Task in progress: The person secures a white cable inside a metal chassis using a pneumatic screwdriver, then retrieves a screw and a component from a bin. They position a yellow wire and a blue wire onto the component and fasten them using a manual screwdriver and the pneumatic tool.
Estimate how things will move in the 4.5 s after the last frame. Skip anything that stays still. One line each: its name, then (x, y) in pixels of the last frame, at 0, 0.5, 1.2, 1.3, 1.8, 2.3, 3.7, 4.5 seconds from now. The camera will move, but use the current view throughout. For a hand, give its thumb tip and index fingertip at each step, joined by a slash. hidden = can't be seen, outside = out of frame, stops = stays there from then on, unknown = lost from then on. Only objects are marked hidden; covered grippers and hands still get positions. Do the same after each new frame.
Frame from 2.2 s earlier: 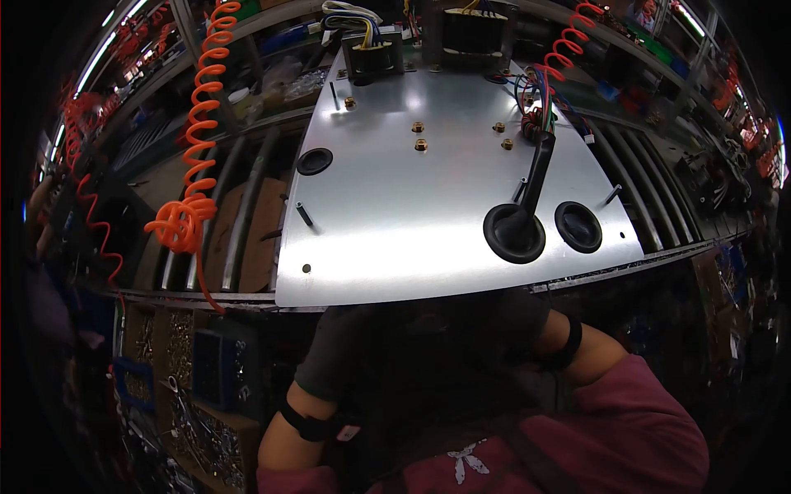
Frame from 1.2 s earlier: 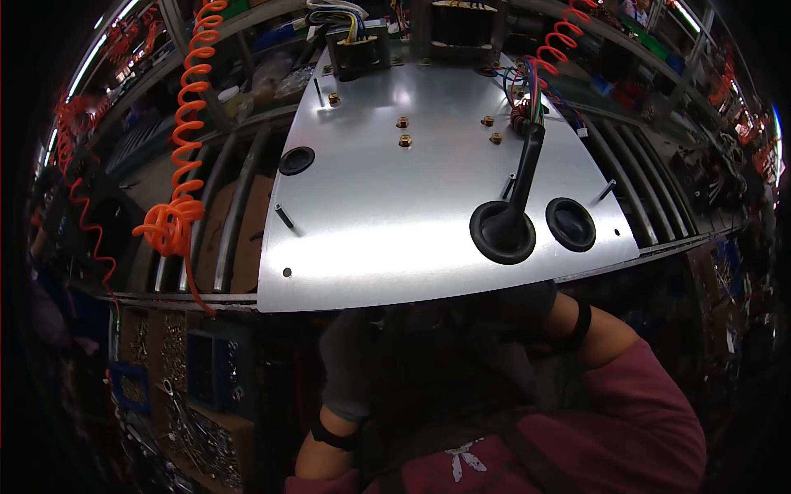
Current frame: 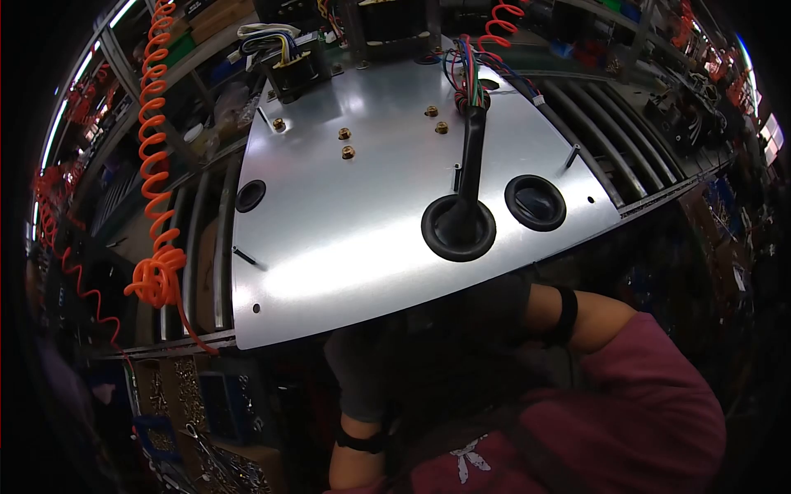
right hand: (434, 329)/(422, 313) (431, 318)/(410, 310) (429, 316)/(413, 305) (424, 316)/(411, 303) (426, 312)/(417, 302) (423, 308)/(411, 299) (427, 313)/(409, 301) (420, 308)/(394, 300)

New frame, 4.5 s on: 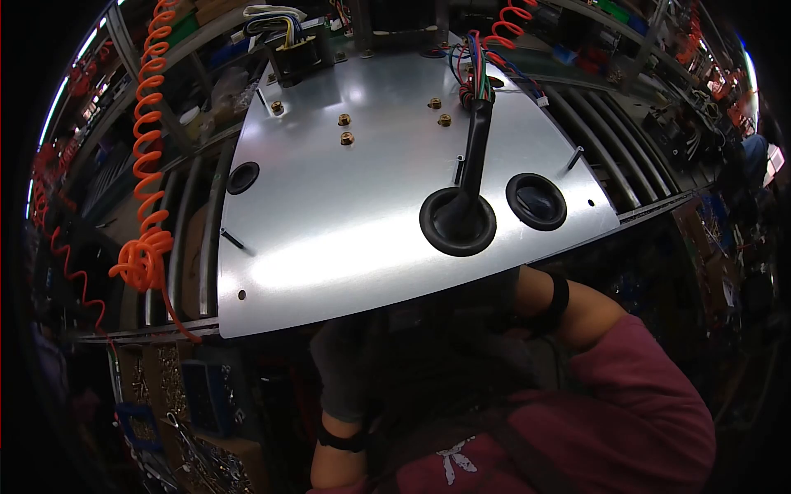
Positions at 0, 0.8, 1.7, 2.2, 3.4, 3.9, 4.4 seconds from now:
left hand: (376, 314)/(370, 302) (376, 313)/(367, 297) (379, 314)/(370, 303) (367, 317)/(345, 291) (351, 306)/(314, 298) (302, 382)/(275, 377) outside
right hand: (409, 304)/(383, 295) (427, 308)/(404, 302) (428, 321)/(410, 309) (518, 264)/(505, 234) (477, 291)/(470, 292) (468, 298)/(460, 296) (473, 300)/(462, 298)

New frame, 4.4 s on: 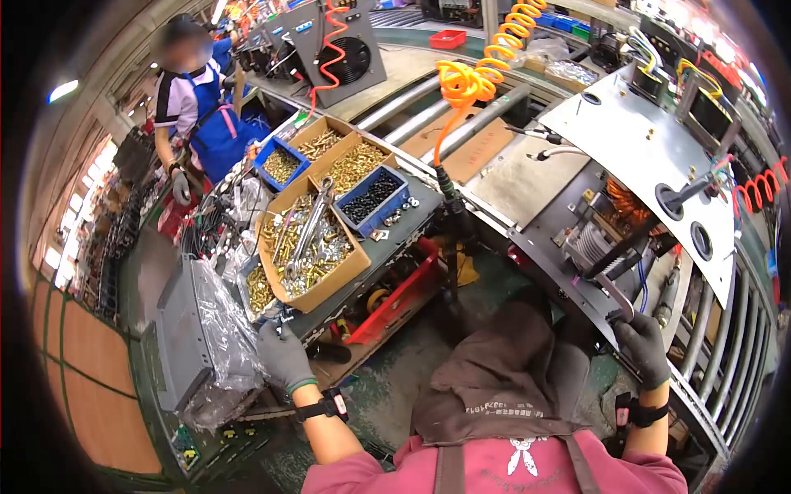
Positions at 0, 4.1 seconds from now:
left hand: (282, 327)/(270, 325) (663, 406)/(670, 402)

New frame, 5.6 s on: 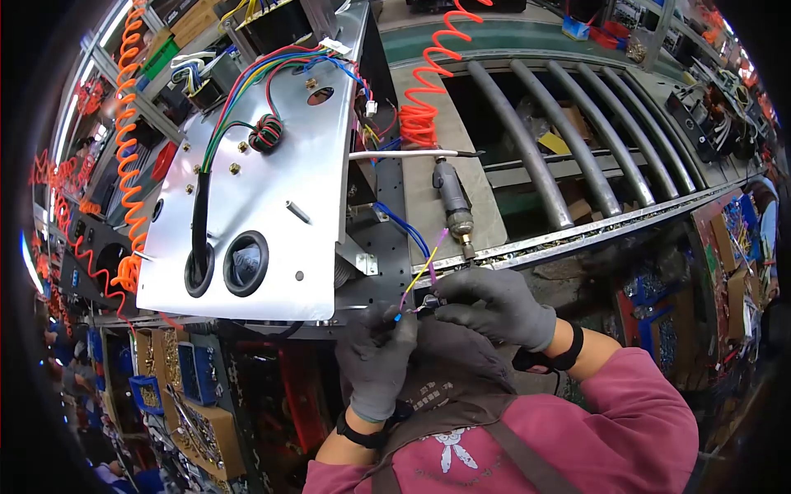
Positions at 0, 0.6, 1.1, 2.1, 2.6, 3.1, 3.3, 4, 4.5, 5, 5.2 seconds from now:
yellow wire with blue component: (418, 277) hidden hidden hidden hidden (383, 268) (381, 263) (371, 280) stops
flat metal connector strip: hidden hidden (340, 305) (340, 305) (350, 309) (359, 314) (345, 304) (336, 303) stops
left hand: (407, 318)/(392, 307) (432, 312)/(417, 300) (230, 388)/(224, 383) (220, 391)/(215, 390) (207, 392)/(202, 390) (373, 334)/(366, 322) (392, 312)/(383, 301) (384, 315)/(377, 304) (381, 310)/(376, 308) (381, 308)/(372, 311) (384, 305)/(368, 312)
right hand: (446, 316)/(439, 287) (436, 308)/(422, 288) (400, 267)/(389, 257) (427, 245)/(412, 251) (411, 259)/(399, 248) (396, 292)/(384, 284) (396, 296)/(382, 281) (411, 302)/(378, 287) (405, 302)/(379, 279) (400, 305)/(378, 284) (398, 308)/(378, 287)

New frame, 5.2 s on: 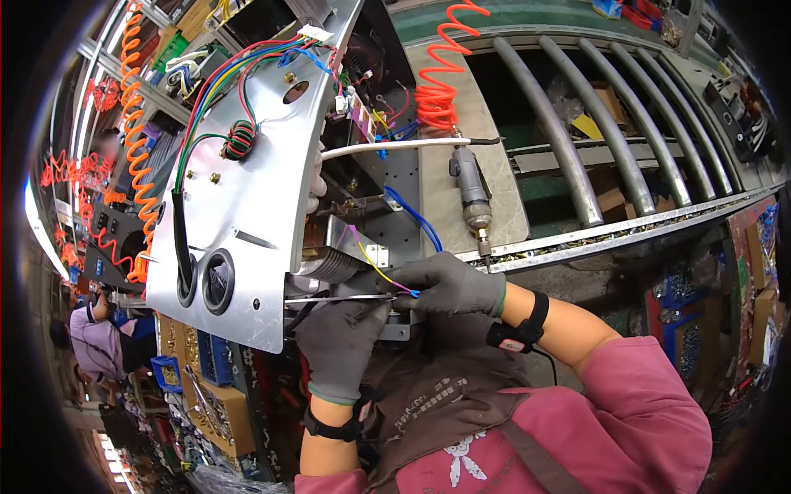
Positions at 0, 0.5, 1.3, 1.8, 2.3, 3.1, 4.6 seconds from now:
yellow wire with blue component: (377, 270) (376, 274) (373, 283) (370, 289) (372, 283) (370, 278) (401, 288)
flat metal connector strip: (339, 298) (344, 300) (380, 305) hidden hidden hidden hidden
left hand: (386, 305)/(371, 311) (382, 308)/(362, 316) (369, 305)/(358, 300) (383, 311)/(367, 304) (383, 304)/(363, 300) (380, 298)/(357, 295) (375, 297)/(362, 301)
right hand: (402, 307)/(383, 284) (401, 309)/(380, 285) (408, 302)/(386, 293) (403, 302)/(388, 298) (396, 296)/(387, 293) (397, 292)/(380, 284) (383, 294)/(390, 287)

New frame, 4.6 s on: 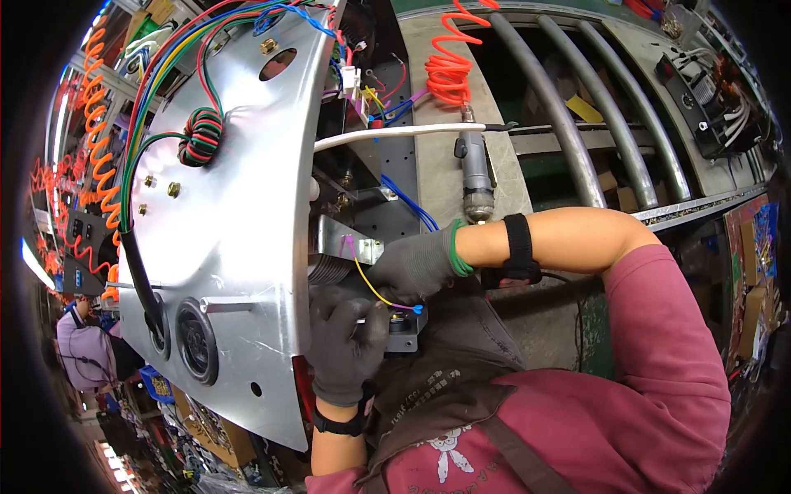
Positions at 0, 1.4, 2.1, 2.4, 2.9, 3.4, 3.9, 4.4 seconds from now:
black pneumatic screwdriver: hidden hidden hidden hidden hidden (251, 337) (243, 314) (191, 409)
left hand: (378, 308)/(364, 314) (367, 307)/(359, 316) (365, 311)/(360, 321) (368, 314)/(363, 322) (346, 370)/(317, 361) (279, 314)/(271, 307) (280, 317)/(279, 307) (254, 405)/(242, 396)
right hand: (383, 297)/(388, 287) (389, 303)/(388, 292) (402, 298)/(404, 288) (391, 305)/(390, 291) (394, 296)/(391, 292) (389, 293)/(389, 293) (376, 305)/(382, 296) (395, 388)/(391, 353)

